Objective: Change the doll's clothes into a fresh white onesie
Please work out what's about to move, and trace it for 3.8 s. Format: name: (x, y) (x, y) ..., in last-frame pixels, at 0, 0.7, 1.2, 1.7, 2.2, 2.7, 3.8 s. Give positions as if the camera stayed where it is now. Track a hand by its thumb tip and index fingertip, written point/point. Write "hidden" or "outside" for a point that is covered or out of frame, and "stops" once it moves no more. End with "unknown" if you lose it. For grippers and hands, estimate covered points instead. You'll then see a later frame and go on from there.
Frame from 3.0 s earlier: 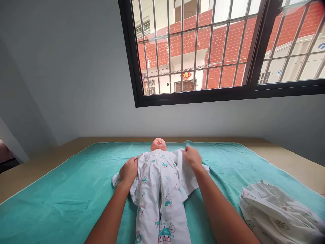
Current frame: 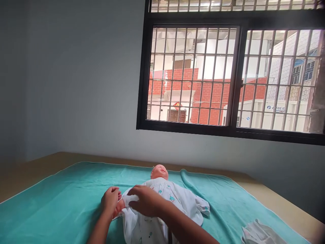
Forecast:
baby doll with white cloth body: (158, 193) (167, 195) (161, 195) (158, 198) (142, 194) (154, 199) (154, 196)
white long-sleeved baby shirt: (180, 207) (185, 209) (188, 209) (183, 207) (173, 211) (183, 217) (185, 206)
white baby pants with teal print: (164, 220) (164, 220) (164, 220) (164, 220) (164, 220) (164, 220) (157, 232)
left hand: (117, 189)/(119, 188) (168, 185)/(168, 185) (178, 204)/(177, 195) (172, 198)/(171, 190) (158, 180)/(158, 176) (176, 194)/(176, 191) (147, 200)/(139, 201)
right hand: (130, 203)/(126, 196) (202, 194)/(203, 202) (200, 196)/(200, 202) (206, 190)/(206, 199) (207, 190)/(205, 198) (205, 189)/(202, 192) (172, 228)/(168, 204)

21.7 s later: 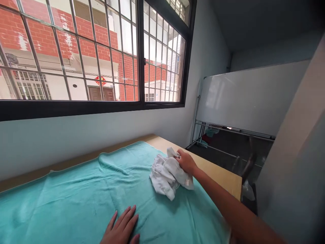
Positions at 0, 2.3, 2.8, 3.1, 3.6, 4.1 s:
white onesie with brown print: (176, 171) (37, 230) (39, 226) (42, 223) (64, 231) (62, 232)
right hand: (176, 158)/(178, 158) (106, 170)/(109, 171) (97, 195)/(100, 186) (97, 197)/(90, 190) (111, 172)/(111, 176) (105, 176)/(108, 175)

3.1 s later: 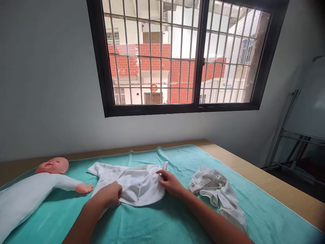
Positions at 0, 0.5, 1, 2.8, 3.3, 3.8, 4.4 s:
white onesie with brown print: (133, 183) (142, 195) (139, 196) (139, 190) (140, 189) (137, 179) (140, 180)
left hand: (114, 203)/(119, 200) (133, 199)/(134, 202) (108, 183)/(111, 177) (119, 184)/(121, 177) (113, 181)/(117, 179) (108, 173)/(104, 166) (118, 195)/(125, 190)
right hand: (161, 183)/(156, 175) (171, 167)/(169, 170) (164, 168)/(166, 168) (158, 169)/(154, 168) (155, 165)/(155, 167) (160, 157)/(159, 156) (151, 164)/(157, 170)

